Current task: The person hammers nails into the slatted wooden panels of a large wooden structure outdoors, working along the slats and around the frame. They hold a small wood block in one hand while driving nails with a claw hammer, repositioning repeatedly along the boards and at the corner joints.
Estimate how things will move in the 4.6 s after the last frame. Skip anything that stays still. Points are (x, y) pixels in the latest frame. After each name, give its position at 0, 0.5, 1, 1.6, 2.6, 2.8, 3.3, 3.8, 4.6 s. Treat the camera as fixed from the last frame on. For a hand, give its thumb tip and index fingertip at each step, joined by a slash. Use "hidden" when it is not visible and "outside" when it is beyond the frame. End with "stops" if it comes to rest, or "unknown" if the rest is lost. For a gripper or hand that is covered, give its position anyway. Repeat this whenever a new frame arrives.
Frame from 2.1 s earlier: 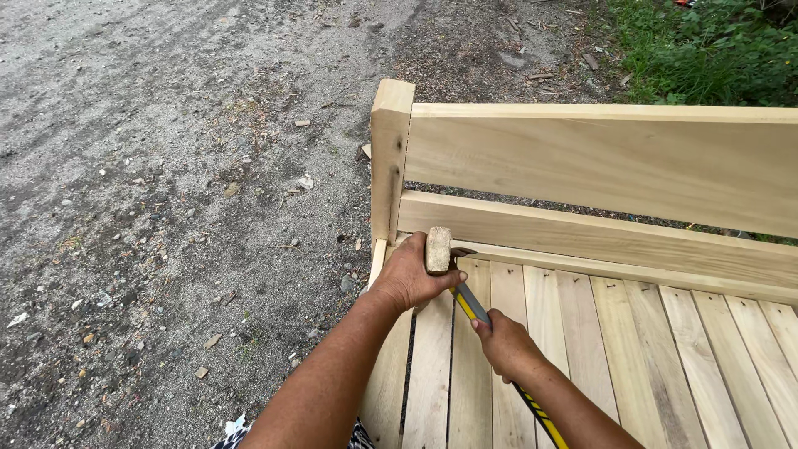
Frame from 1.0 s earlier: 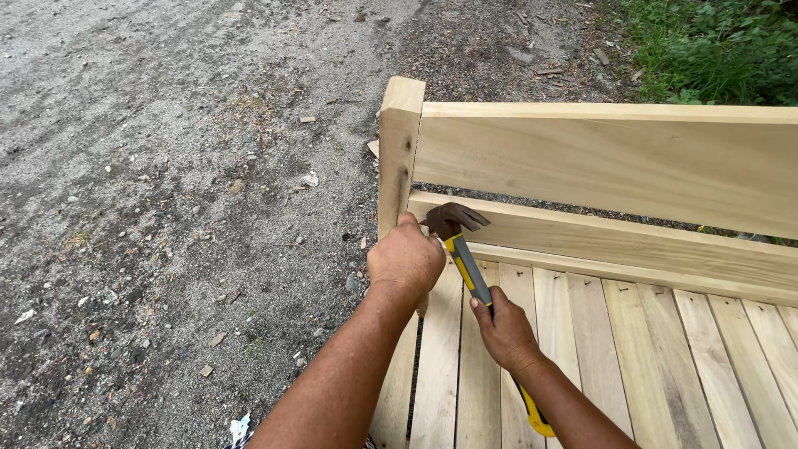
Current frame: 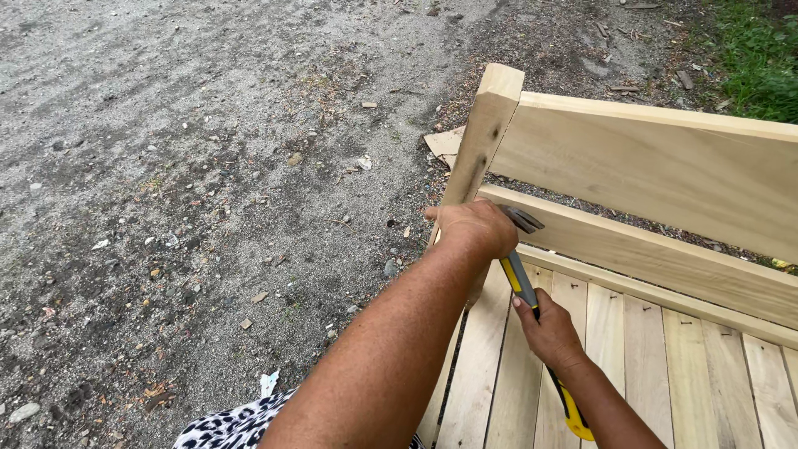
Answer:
claw hammer with yellow and grey handle: (525, 292) (533, 306) (514, 301) (504, 306) (524, 319) (522, 321) (518, 309) (515, 297) (505, 307)
left hand: (496, 239)/(489, 224) (496, 246)/(490, 237) (496, 235)/(484, 223) (462, 304)/(492, 254) (461, 299)/(487, 254) (460, 296)/(488, 256) (459, 302)/(489, 255) (461, 304)/(489, 256) (479, 276)/(490, 242)
right hand: (516, 300)/(524, 309) (528, 317)/(540, 333) (508, 309)/(524, 319) (493, 314)/(507, 329) (515, 334)/(530, 343) (511, 334)/(518, 345) (510, 325)/(527, 331) (508, 311)/(522, 315) (494, 325)/(511, 320)

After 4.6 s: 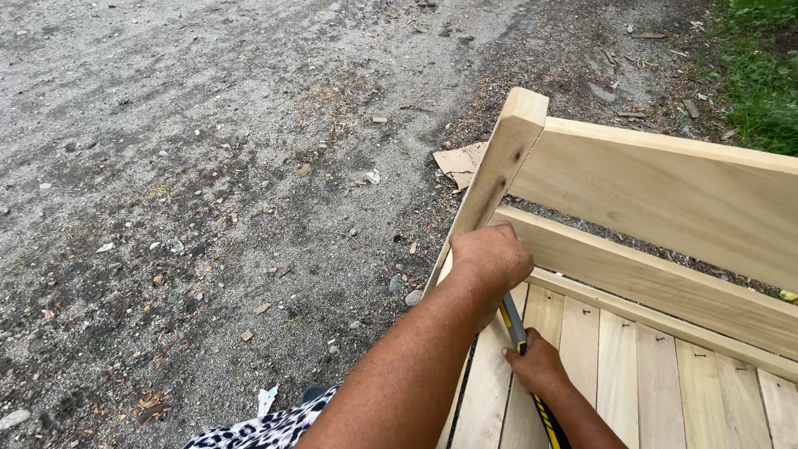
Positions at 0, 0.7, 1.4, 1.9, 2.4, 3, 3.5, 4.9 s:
claw hammer with yellow and grey handle: (515, 331) (518, 341) (521, 351) (528, 367) (521, 301) (527, 286) (532, 288) (498, 283)
tapered wooden wedge block: (486, 319) hidden hidden hidden hidden (497, 304) (497, 305) hidden
left hand: (494, 299)/(506, 265) (522, 258)/(518, 261) (530, 277)/(519, 252) (511, 354)/(513, 331) (535, 375)/(527, 351) (542, 357)/(533, 339) stops
right hand: (504, 349)/(520, 344) (509, 375)/(520, 383) (509, 378)/(522, 384) (509, 375)/(519, 381) (530, 372)/(537, 362) (531, 359)/(537, 361) (532, 360)/(538, 358) (530, 354)/(544, 350)

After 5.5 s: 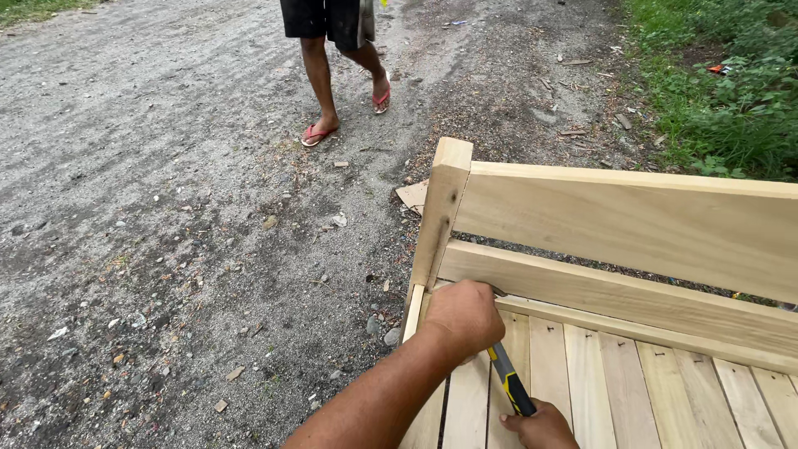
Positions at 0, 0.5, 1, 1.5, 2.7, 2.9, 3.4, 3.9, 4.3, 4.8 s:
claw hammer with yellow and grey handle: (504, 365) (523, 371) (524, 369) (516, 368) (515, 365) (514, 365) (515, 367) (522, 362) (538, 319) (486, 289)
tapered wooden wedge block: hidden (474, 349) (461, 300) (453, 267) (476, 321) (474, 323) (479, 327) (458, 283) (461, 280) (446, 290)
left hand: (486, 320)/(479, 317) (516, 333)/(498, 316) (472, 274)/(461, 239) (457, 232)/(445, 203) (483, 312)/(480, 279) (481, 316)/(475, 282) (484, 312)/(482, 279) (467, 282)/(467, 250) (471, 287)/(470, 253) (456, 280)/(451, 247)
right hand: (491, 415)/(507, 417) (505, 425)/(518, 433) (506, 426)/(518, 437) (506, 421)/(520, 423) (505, 419)/(517, 429) (506, 420)/(516, 431) (506, 422)/(515, 427) (537, 422)/(535, 415) (629, 334)/(586, 306) (469, 298)/(477, 280)

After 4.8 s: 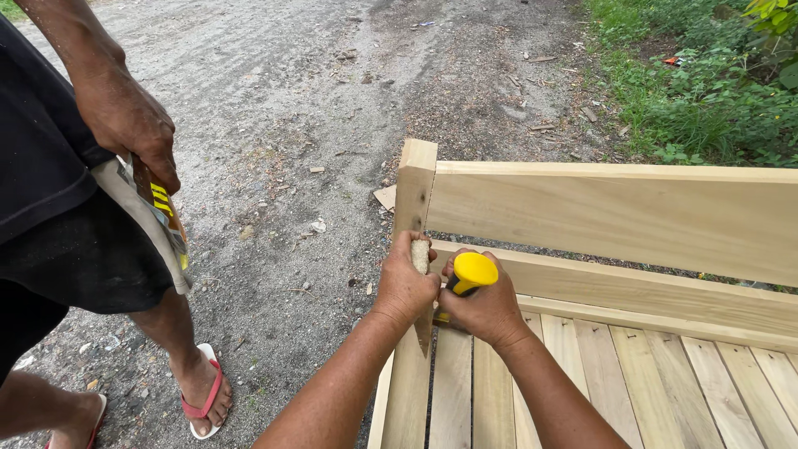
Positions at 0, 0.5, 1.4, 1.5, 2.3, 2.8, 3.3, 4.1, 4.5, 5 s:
claw hammer with yellow and grey handle: (461, 283) (503, 281) (426, 237) (409, 241) (457, 252) (417, 242) (515, 296) (525, 415) (493, 426) (554, 426)
tapered wooden wedge block: (423, 287) (421, 283) (403, 293) (400, 297) (395, 303) (402, 300) (394, 304) (466, 310) (480, 308) (503, 309)
left hand: (432, 276)/(425, 245) (430, 275)/(424, 245) (409, 258)/(398, 243) (395, 254)/(387, 246) (377, 258)/(368, 249) (392, 247)/(379, 241) (378, 257)/(359, 254) (477, 307)/(456, 272) (485, 330)/(476, 273) (518, 346)/(498, 286)
right hand: (445, 293)/(452, 275) (488, 229)/(498, 241) (406, 239)/(418, 232) (392, 244)/(402, 232) (421, 230)/(437, 227) (396, 252)/(407, 226) (507, 279)/(511, 267) (548, 440)/(546, 409) (525, 434)/(540, 419) (533, 425)/(540, 421)

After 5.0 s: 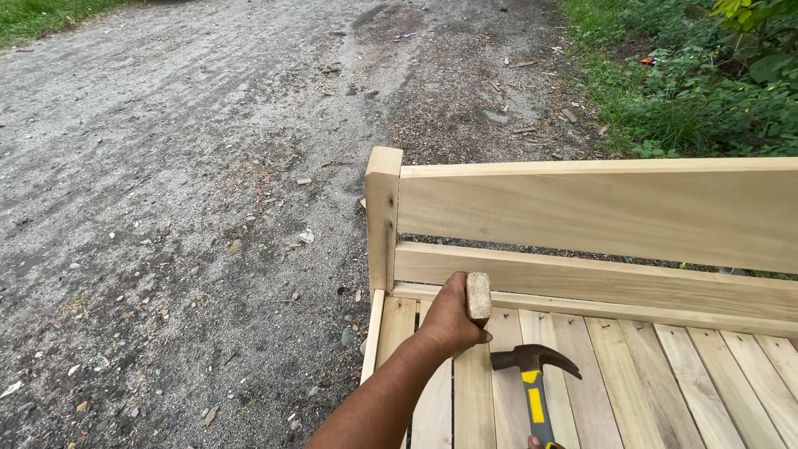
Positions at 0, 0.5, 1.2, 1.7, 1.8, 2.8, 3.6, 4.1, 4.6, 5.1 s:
claw hammer with yellow and grey handle: (539, 418) (544, 343) (536, 342) (526, 352) (530, 340) (518, 356) (514, 355) (554, 330) (528, 330) (532, 326)
tapered wooden wedge block: (479, 303) (466, 302) (463, 307) stops
left hand: (494, 339)/(474, 281) (478, 332)/(465, 278) (472, 333)/(463, 283) (467, 338)/(459, 295) (469, 337)/(461, 290) (403, 296)/(422, 277) (401, 320)/(410, 291) (413, 330)/(412, 302) stops
right hand: (518, 418)/(526, 415) (544, 376)/(545, 383) (544, 377)/(550, 381) (532, 387)/(544, 387) (543, 379)/(551, 382) (525, 401)/(542, 394) (525, 396)/(543, 410) (550, 378)/(570, 380) (543, 370)/(556, 361) (545, 371)/(564, 372)

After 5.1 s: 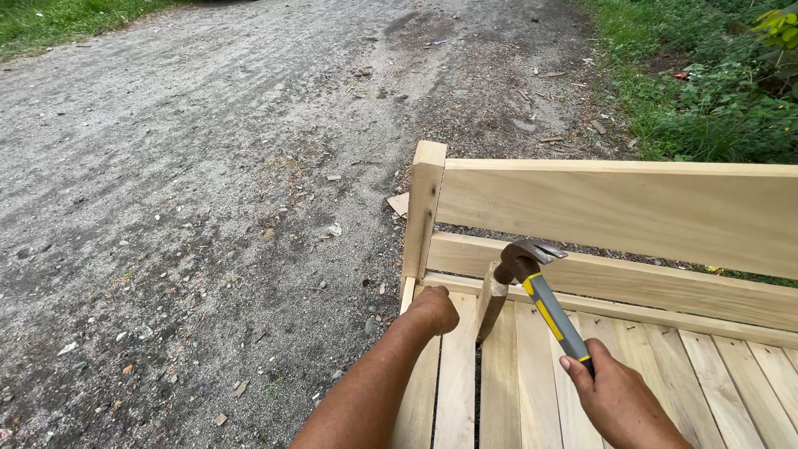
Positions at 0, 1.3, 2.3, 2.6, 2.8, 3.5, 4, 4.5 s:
claw hammer with yellow and grey handle: (556, 318) (511, 379) (475, 337) (478, 339) (476, 336) (480, 329) stops
left hand: (442, 317)/(441, 296) (422, 278)/(432, 259) (465, 278)/(488, 265) (478, 288)/(488, 260) (473, 289)/(483, 258) (468, 274)/(482, 252) (459, 276)/(474, 254) (463, 274)/(471, 252)
right hand: (566, 359)/(584, 363) (515, 410)/(530, 408) (471, 360)/(486, 359) (470, 366)/(487, 362) (468, 358)/(483, 358) (476, 360)/(491, 358) (470, 352)/(486, 354) (473, 353)/(488, 352)

